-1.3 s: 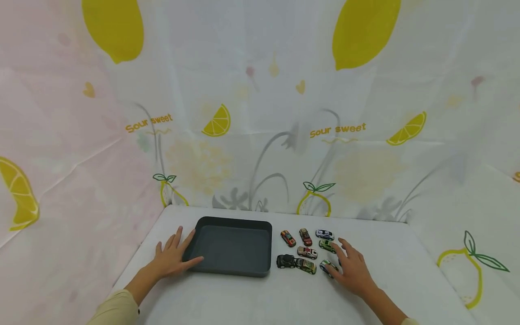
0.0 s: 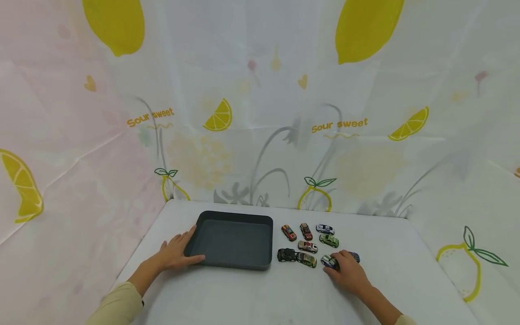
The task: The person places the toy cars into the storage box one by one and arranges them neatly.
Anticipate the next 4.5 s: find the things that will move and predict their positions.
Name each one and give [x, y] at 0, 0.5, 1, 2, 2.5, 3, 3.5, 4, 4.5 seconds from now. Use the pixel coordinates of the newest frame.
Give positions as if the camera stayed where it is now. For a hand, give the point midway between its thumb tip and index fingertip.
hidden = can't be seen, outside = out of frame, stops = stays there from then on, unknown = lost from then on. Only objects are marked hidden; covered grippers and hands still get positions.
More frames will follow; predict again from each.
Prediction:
white, green and blue toy car: [330, 262] [330, 258] [323, 244] [288, 227] [254, 229] [239, 232] [227, 235] [221, 238] [216, 241]
right hand: [324, 265] [324, 260] [317, 247] [280, 229] [247, 233] [231, 234] [220, 238] [215, 242] [209, 244]

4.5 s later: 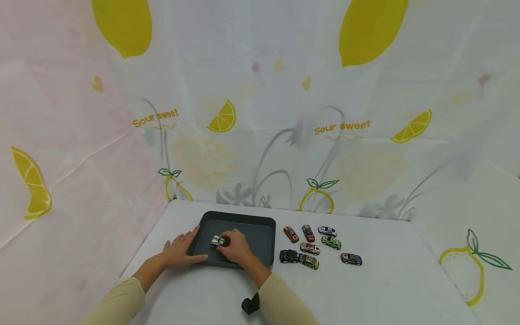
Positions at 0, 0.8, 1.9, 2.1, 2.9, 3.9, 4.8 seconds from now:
white, green and blue toy car: [219, 241] [210, 245] stops
right hand: [212, 244] [205, 250] [206, 250] [205, 252] [206, 250] [206, 252] [204, 248]

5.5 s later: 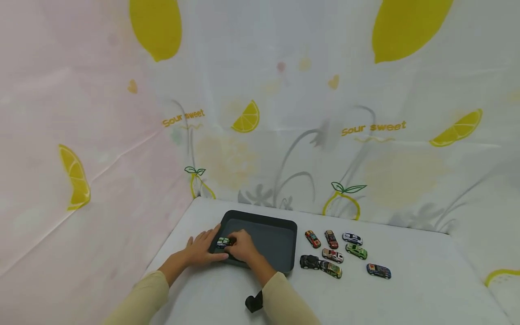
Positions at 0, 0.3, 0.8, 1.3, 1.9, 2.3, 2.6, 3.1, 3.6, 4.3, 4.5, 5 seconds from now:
right hand: [220, 245] [222, 245] [222, 245] [222, 245] [222, 244] [222, 245] [222, 245] [222, 244] [220, 242] [236, 230] [242, 229] [257, 227]

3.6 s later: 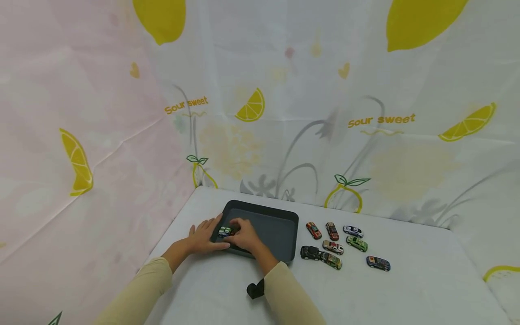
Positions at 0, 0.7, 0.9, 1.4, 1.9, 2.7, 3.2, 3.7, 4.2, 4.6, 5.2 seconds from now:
right hand: [222, 232] [238, 220] [243, 220] [259, 218] [268, 218] [311, 219] [328, 223] [341, 228] [342, 232] [340, 241] [325, 263]

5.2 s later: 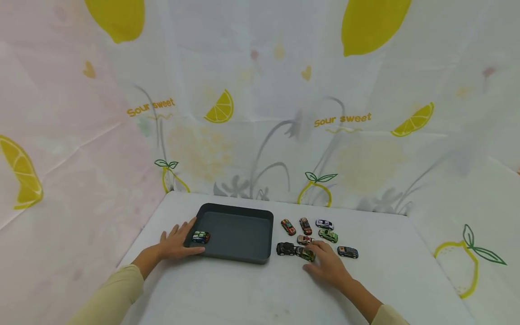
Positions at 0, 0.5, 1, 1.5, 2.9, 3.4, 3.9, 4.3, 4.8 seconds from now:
green and black toy car: [305, 254] [306, 253] [307, 254] [307, 255] [314, 251] [304, 242] [286, 233] [273, 227] [253, 221]
right hand: [300, 257] [304, 258] [305, 259] [305, 259] [313, 257] [302, 247] [283, 237] [270, 232] [251, 226]

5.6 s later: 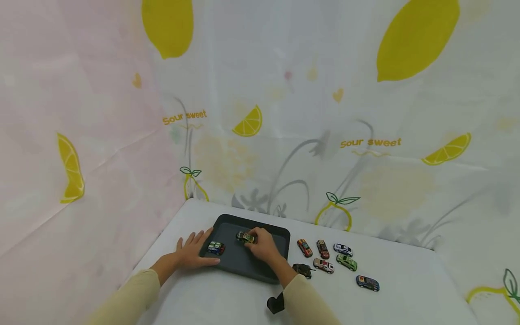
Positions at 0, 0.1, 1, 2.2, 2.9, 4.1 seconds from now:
green and black toy car: [245, 237] [243, 238] [234, 237] [228, 237] [224, 235] [224, 235]
right hand: [242, 241] [240, 241] [230, 240] [227, 239] [224, 238] [223, 237]

